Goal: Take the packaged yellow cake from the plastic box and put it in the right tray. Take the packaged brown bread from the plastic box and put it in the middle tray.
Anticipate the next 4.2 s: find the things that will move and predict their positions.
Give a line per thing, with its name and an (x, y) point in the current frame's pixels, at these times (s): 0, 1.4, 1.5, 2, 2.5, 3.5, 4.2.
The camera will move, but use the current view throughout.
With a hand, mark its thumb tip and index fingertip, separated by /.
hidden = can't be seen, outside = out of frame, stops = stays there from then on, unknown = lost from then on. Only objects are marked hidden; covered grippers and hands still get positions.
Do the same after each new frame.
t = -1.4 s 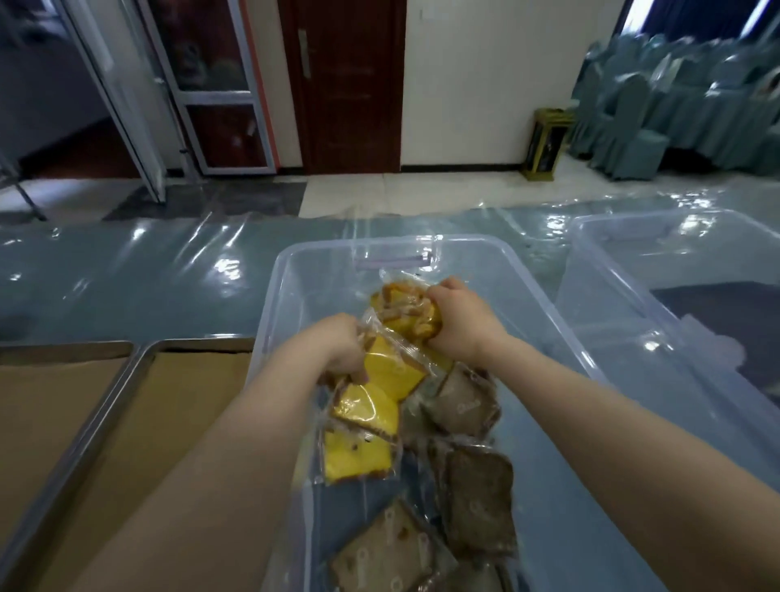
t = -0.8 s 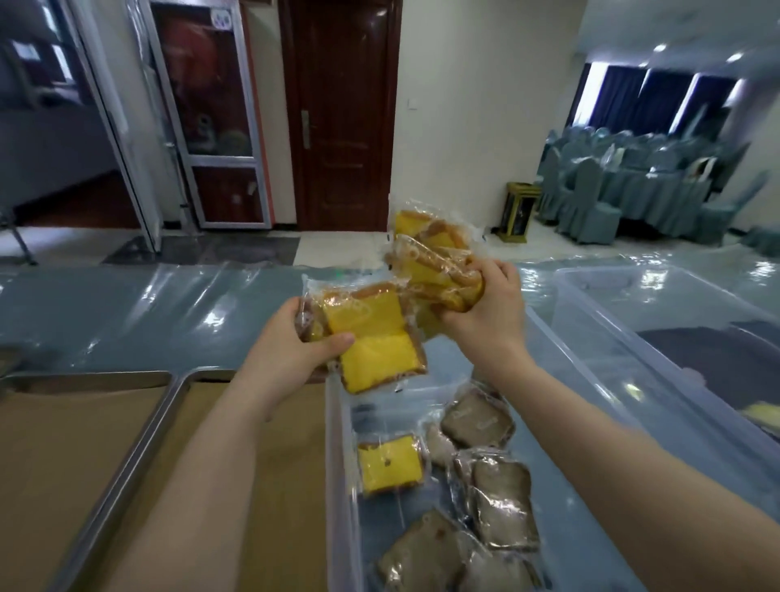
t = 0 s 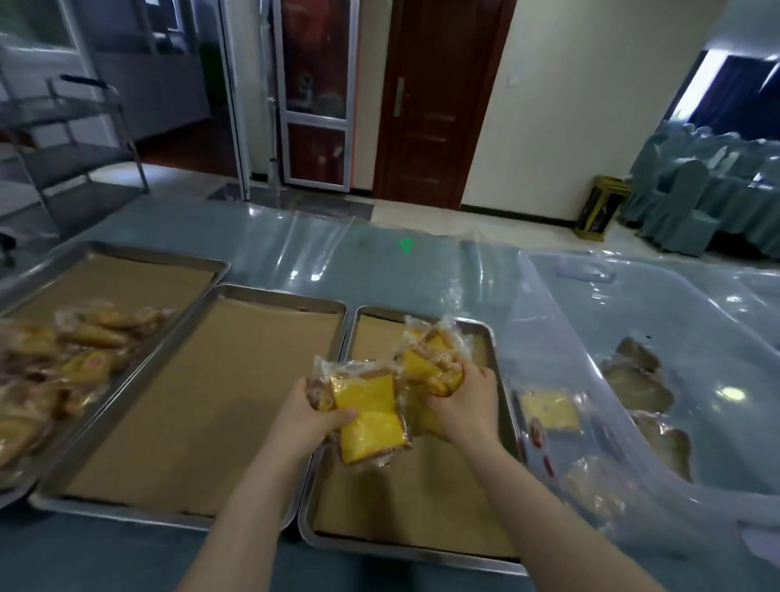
bunch of packaged yellow cakes: (363, 413) (302, 474) stops
bunch of packaged yellow cakes: (431, 366) (506, 433) stops
packaged yellow cake slice: (550, 410) (550, 410) (550, 410) (552, 386) (565, 284) (420, 378) (420, 378)
left hand: (358, 415)/(330, 383) (601, 326)/(579, 286) (610, 337)/(577, 289) (604, 316)/(582, 285) (575, 296)/(543, 268) (548, 351)/(547, 318) (612, 352)/(598, 332)
right hand: (424, 392)/(441, 361) (589, 358)/(584, 342) (574, 376)/(568, 355) (565, 368)/(563, 353) (624, 280)/(631, 259) (652, 390)/(654, 362) (641, 368)/(625, 352)

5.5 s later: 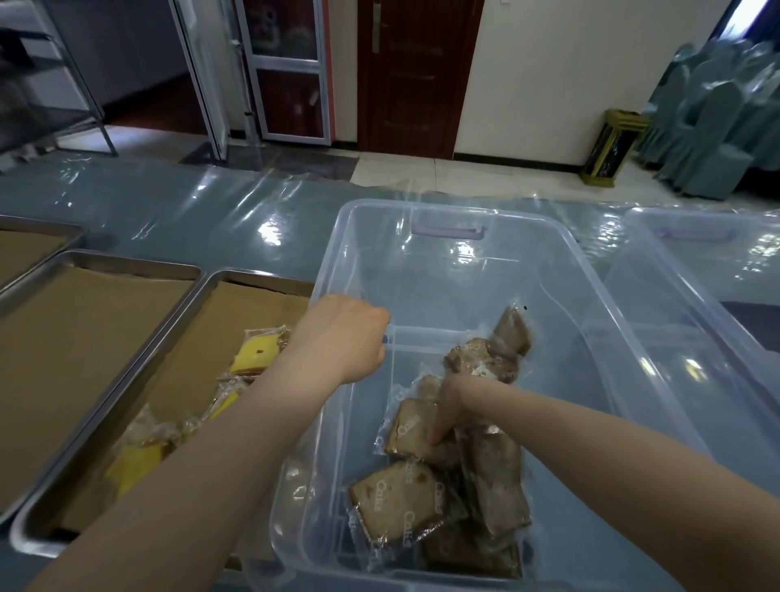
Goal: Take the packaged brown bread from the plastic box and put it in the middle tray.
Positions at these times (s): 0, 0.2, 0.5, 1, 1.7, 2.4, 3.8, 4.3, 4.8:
packaged brown bread slice: (399, 502) (399, 502) (399, 502) (399, 502) (399, 502) (399, 497) (457, 475) (417, 435) (419, 432)
packaged brown bread slice: (418, 428) (420, 429) (420, 423) (433, 360) (493, 325) (495, 331) (491, 307) (490, 311) (489, 303)
packaged brown bread slice: (496, 476) (496, 476) (496, 476) (496, 476) (496, 476) (496, 476) (512, 470) (473, 425) (468, 424)
left hand: (385, 331)/(380, 318) (380, 331)/(376, 323) (378, 333)/(373, 329) (373, 337)/(372, 332) (431, 406)/(429, 381) (457, 515)/(448, 432) (501, 462)/(487, 436) (461, 416)/(464, 389) (454, 415)/(452, 388)
right hand: (425, 439)/(449, 403) (430, 442)/(457, 405) (432, 434)/(450, 383) (440, 362)/(478, 337) (508, 343)/(518, 274) (507, 337)/(517, 307) (513, 315)/(520, 294) (520, 309)/(524, 300) (519, 303)/(524, 296)

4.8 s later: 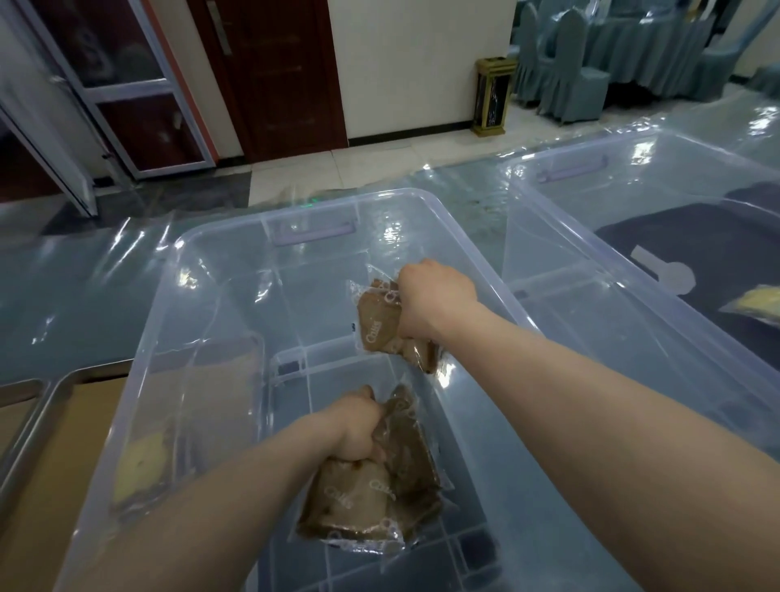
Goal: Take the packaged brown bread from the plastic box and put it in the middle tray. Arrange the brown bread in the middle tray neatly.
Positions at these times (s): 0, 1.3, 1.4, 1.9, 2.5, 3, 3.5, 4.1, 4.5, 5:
packaged brown bread slice: (350, 498) (296, 380) (269, 354) outside outside outside outside outside outside outside
packaged brown bread slice: (383, 320) (346, 259) (341, 216) outside outside outside outside outside outside outside
packaged brown bread slice: (411, 452) (305, 294) (278, 261) outside outside outside outside outside outside outside
left hand: (389, 453)/(382, 417) (270, 302)/(261, 288) (246, 273)/(217, 269) outside outside outside outside outside outside outside
right hand: (414, 309)/(415, 301) (370, 267)/(380, 248) (354, 233)/(378, 225) outside outside outside outside outside outside outside

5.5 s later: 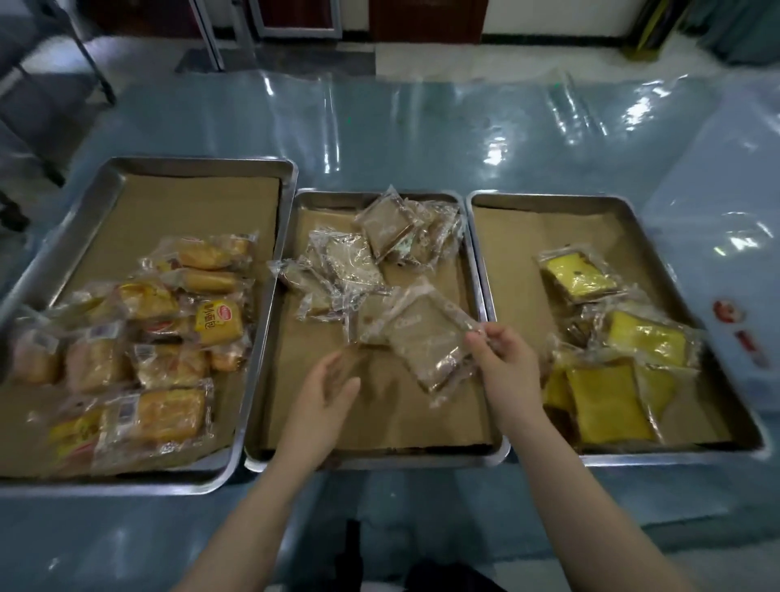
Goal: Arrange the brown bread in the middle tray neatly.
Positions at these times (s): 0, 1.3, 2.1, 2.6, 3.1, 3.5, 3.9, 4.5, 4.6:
packaged brown bread slice: (375, 317) (375, 317) (331, 413) (328, 417) (334, 422) (322, 421) stops
packaged brown bread slice: (427, 338) (424, 411) (406, 416) (415, 401) (422, 408) (424, 414) stops
packaged brown bread slice: (350, 261) (350, 261) (350, 261) (350, 261) (350, 261) (346, 254) (381, 302) (416, 328) (418, 336)
packaged brown bread slice: (305, 287) (305, 287) (305, 287) (305, 287) (305, 287) (303, 277) (309, 294) (329, 341) (329, 344)
left hand: (358, 376)/(345, 345) (364, 403)/(368, 394) (329, 399)/(311, 359) (331, 396)/(311, 359) (348, 395)/(321, 350) (345, 318)/(313, 275) (328, 334)/(312, 296) (352, 352)/(354, 311) (352, 354)/(359, 312)
right hand: (467, 334)/(469, 333) (429, 365)/(422, 344) (333, 399)/(328, 374) (409, 411)/(390, 368) (396, 414)/(394, 354) (360, 301)/(341, 264) (396, 343)/(366, 314) (398, 343)/(392, 312) (395, 346)/(401, 314)

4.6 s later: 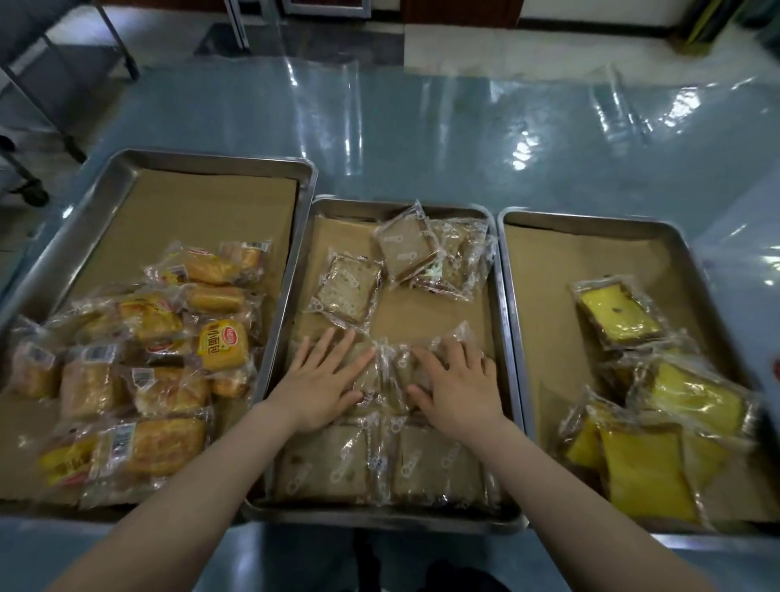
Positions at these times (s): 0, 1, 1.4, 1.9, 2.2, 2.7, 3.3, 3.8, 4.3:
packaged brown bread slice: (347, 288) (349, 277) (347, 278) (355, 284) (348, 286) (341, 309) (341, 308) (335, 311) (342, 314)
packaged brown bread slice: (406, 244) (404, 237) (404, 249) (431, 331) (428, 321) (437, 317) stops
packaged brown bread slice: (457, 255) (457, 255) (457, 255) (457, 255) (457, 255) (457, 255) (439, 241) (330, 266) (350, 256)
left hand: (363, 387)/(373, 342) (364, 318)/(363, 276) (364, 324)/(353, 276) (347, 323)/(368, 276) (333, 317)/(360, 285) (371, 351)/(371, 308) stops
right hand: (410, 382)/(419, 344) (411, 285)/(399, 252) (411, 283)/(399, 261) (463, 360)/(440, 334) (415, 333)/(421, 299) (411, 346)/(411, 311) (427, 257)/(471, 245) (364, 272)/(341, 258) (385, 271)/(381, 238)

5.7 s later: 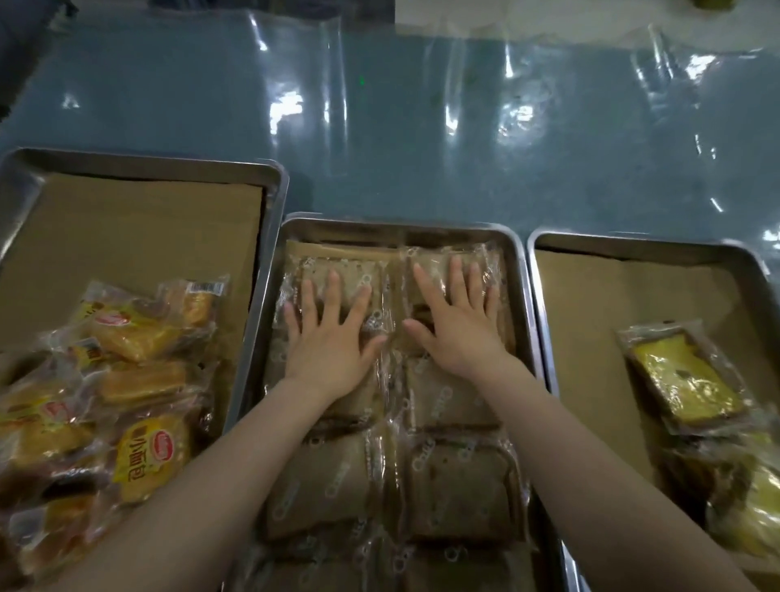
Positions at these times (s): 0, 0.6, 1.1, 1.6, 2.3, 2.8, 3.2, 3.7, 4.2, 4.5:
packaged brown bread slice: (311, 576) (311, 576) (311, 576) (311, 576) (311, 576) (311, 576) (311, 576) (311, 576) (317, 550) (319, 569)
packaged brown bread slice: (466, 571) (466, 571) (466, 571) (466, 571) (466, 571) (466, 571) (466, 571) (466, 571) (448, 562) (450, 567)
packaged brown bread slice: (461, 488) (461, 488) (461, 488) (461, 488) (461, 488) (461, 488) (451, 485) (460, 493) (467, 505) (467, 505)
packaged brown bread slice: (331, 391) (330, 383) (332, 365) (334, 363) (333, 365) stops
packaged brown bread slice: (448, 391) (452, 392) (452, 371) (449, 364) (448, 364) (461, 369) stops
packaged brown bread slice: (338, 290) (339, 270) stops
left hand: (385, 333)/(364, 280) (377, 368)/(355, 305) (379, 406)/(366, 339) (385, 326)/(365, 278) (378, 328)/(352, 282) (377, 339)/(334, 285) (343, 492)/(318, 428) (340, 534)/(319, 469) (358, 570)/(338, 486) (374, 586)/(333, 497)
right hand: (407, 316)/(420, 261) (422, 350)/(426, 305) (431, 385)/(439, 331) (416, 318)/(437, 271) (418, 315)/(443, 272) (441, 319)/(459, 273) (440, 492)/(439, 432) (456, 544)/(454, 478) outside/(465, 516) (460, 587)/(480, 512)

